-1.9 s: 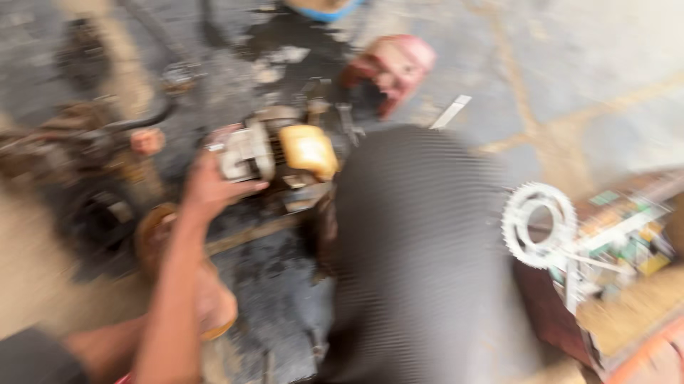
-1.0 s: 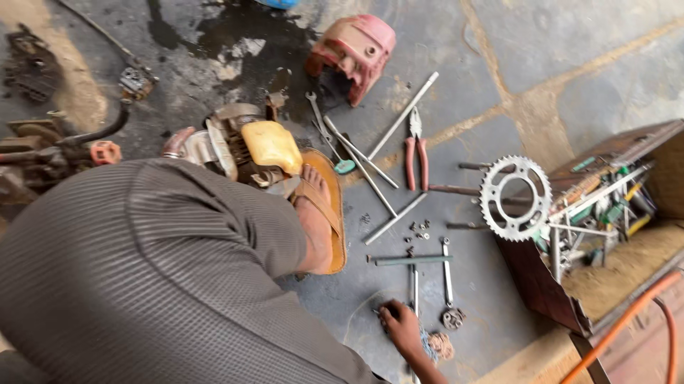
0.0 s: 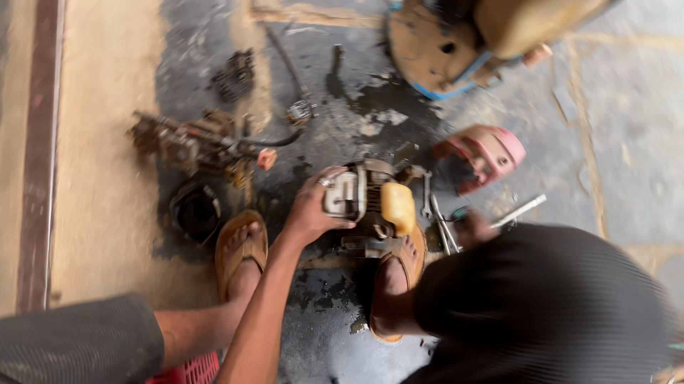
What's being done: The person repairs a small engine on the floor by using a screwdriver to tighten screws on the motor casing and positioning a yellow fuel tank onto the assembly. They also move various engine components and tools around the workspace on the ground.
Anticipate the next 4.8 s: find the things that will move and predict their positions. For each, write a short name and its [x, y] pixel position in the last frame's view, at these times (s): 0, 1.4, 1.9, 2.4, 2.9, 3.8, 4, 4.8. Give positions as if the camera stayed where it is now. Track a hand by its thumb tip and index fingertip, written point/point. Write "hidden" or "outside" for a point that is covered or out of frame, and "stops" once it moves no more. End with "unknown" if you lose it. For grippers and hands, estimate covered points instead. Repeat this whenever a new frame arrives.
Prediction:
green T-handle screwdriver: [458, 214] [317, 174] [309, 175] [294, 154] [310, 126] [345, 68] [338, 103] [317, 210]
left hand: [353, 228]/[342, 169] [359, 222]/[343, 165] [356, 223]/[348, 163] [353, 223]/[350, 165] [353, 218]/[349, 183] [350, 199]/[343, 161] [353, 215]/[342, 162] [349, 203]/[350, 170]
right hand: [458, 215]/[456, 212] [364, 175]/[364, 167] [355, 175]/[360, 170] [345, 164]/[352, 167] [335, 148]/[325, 150] [332, 141]/[366, 145] [360, 152]/[341, 145] [376, 197]/[356, 179]

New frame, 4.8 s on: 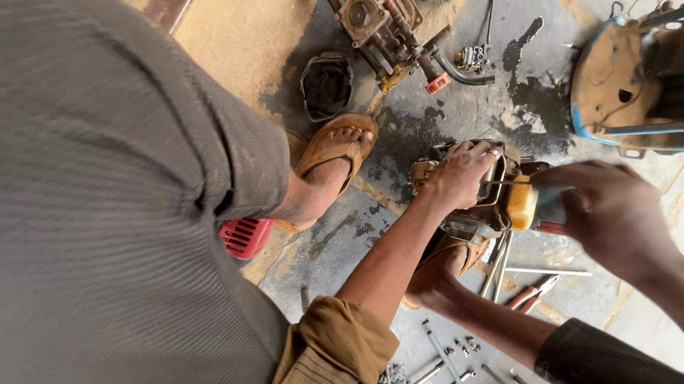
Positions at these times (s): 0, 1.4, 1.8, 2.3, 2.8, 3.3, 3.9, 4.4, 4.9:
small engine with yellow fuel tank: [489, 190] [493, 200] [494, 201] [498, 199] [501, 196] [505, 193] [498, 190] [497, 193] [490, 197]
green T-handle screwdriver: [548, 195] [549, 207] [537, 181] [575, 173] [574, 163] [580, 160] [579, 156] [566, 151] [546, 141]
left hand: [465, 184]/[492, 155] [471, 213]/[501, 154] [472, 213]/[495, 154] [471, 212]/[496, 152] [472, 212]/[502, 153] [473, 212]/[501, 153] [472, 211]/[498, 151] [471, 212]/[498, 155] [466, 213]/[498, 152]
right hand: [545, 208]/[537, 177] [544, 213]/[530, 186] [522, 218]/[519, 192] [577, 191]/[554, 167] [566, 170]/[563, 150] [572, 162]/[563, 147] [563, 159]/[559, 144] [550, 157]/[556, 157] [540, 155]/[550, 152]

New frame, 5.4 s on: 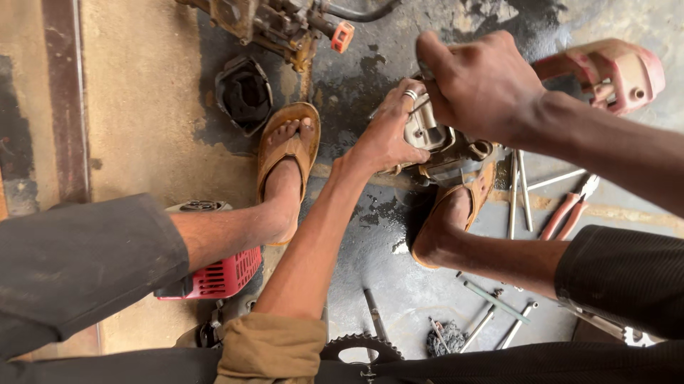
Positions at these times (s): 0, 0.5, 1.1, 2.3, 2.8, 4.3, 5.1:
small engine with yellow fuel tank: [444, 141] [439, 132] [441, 139] [444, 141] [444, 145] [453, 150] [435, 164]
green T-handle screwdriver: [427, 70] [437, 66] [451, 60] [441, 92] [437, 82] [470, 109] [463, 128]
left hand: [427, 162]/[426, 88] [423, 152]/[421, 86] [426, 158]/[412, 73] [423, 165]/[416, 92] [424, 166]/[414, 94] [425, 172]/[435, 95] [420, 179]/[410, 94]
right hand: [437, 64]/[440, 75] [418, 84]/[420, 52] [424, 85]/[436, 37] [457, 99]/[423, 59] [472, 93]/[424, 27] [464, 125]/[482, 64] [468, 130]/[438, 129]

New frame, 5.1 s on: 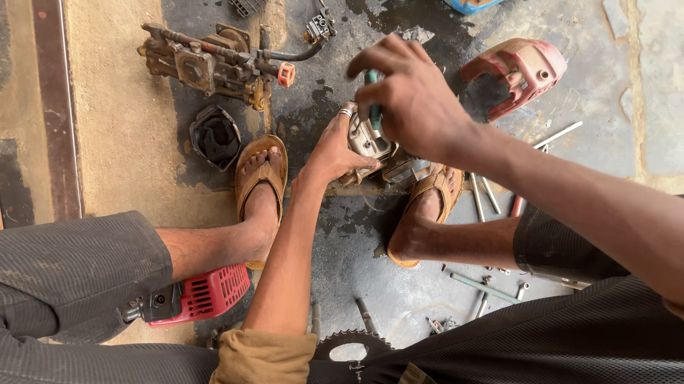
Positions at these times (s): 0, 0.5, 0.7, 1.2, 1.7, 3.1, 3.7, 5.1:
small engine with yellow fuel tank: [387, 151] [392, 146] [392, 144] [392, 142] [392, 146] [388, 146] [389, 141] [385, 127]
green T-handle screwdriver: [374, 101] [379, 95] [362, 78] [372, 91] [377, 98] [377, 85] [368, 105] [403, 79]
left hand: [378, 167]/[352, 100] [376, 167]/[364, 111] [377, 165]/[359, 107] [376, 166]/[362, 108] [378, 166]/[353, 103] stops
right hand: [379, 102]/[355, 106] [392, 102]/[369, 84] [377, 86]/[359, 89] [369, 93]/[355, 77] [381, 96]/[364, 108] [373, 99]/[352, 101] [374, 120]/[346, 96] [402, 87]/[409, 86]

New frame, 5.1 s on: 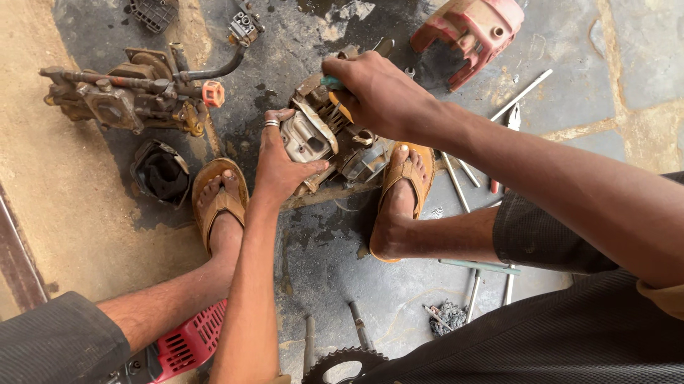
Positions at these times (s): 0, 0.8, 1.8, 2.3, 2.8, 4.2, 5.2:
small engine with yellow fuel tank: [331, 133] [336, 138] [333, 129] [328, 135] [306, 127] [332, 106] [325, 106]
green T-handle screwdriver: [332, 83] hidden hidden hidden hidden [371, 76] hidden
left hand: [328, 164]/[294, 113] [335, 171]/[294, 102] [326, 152]/[296, 97] [323, 152]/[306, 114] [326, 156]/[300, 95] [313, 148]/[306, 71] [314, 149]/[304, 72]
right hand: [334, 93]/[341, 90] [323, 79]/[320, 69] [318, 96]/[309, 77] [313, 97]/[302, 85] [307, 90]/[305, 84] [365, 91]/[369, 74] [328, 92]/[308, 79]

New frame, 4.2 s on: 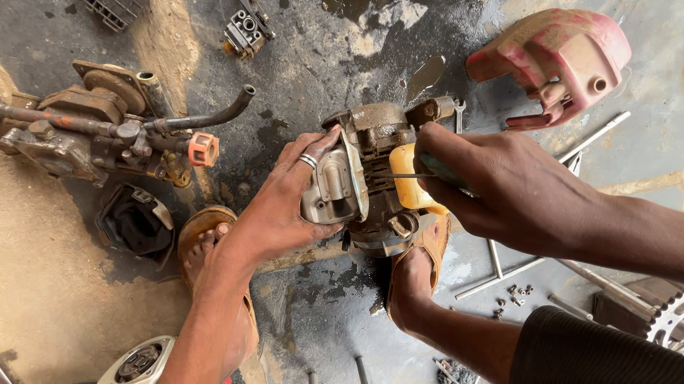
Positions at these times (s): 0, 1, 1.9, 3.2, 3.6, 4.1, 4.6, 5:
small engine with yellow fuel tank: [372, 179] [361, 175] [366, 189] [364, 164] [361, 172] [368, 164] [366, 162] [357, 165]
green T-handle screwdriver: [440, 171] hidden hidden [398, 164] [394, 126] [403, 127] [406, 149] [395, 178]
left hand: [340, 231]/[339, 127] [341, 230]/[337, 127] [336, 225]/[326, 136] [338, 221]/[328, 114] [340, 220]/[330, 115] [340, 221]/[328, 114] [340, 222]/[329, 115] [341, 217]/[321, 115]
right hand: [428, 190]/[439, 170] [379, 209]/[352, 196] [393, 171]/[318, 156] [381, 217]/[384, 137] [423, 170]/[364, 145] [387, 141]/[411, 80] [382, 186]/[383, 165] [403, 176]/[374, 191]

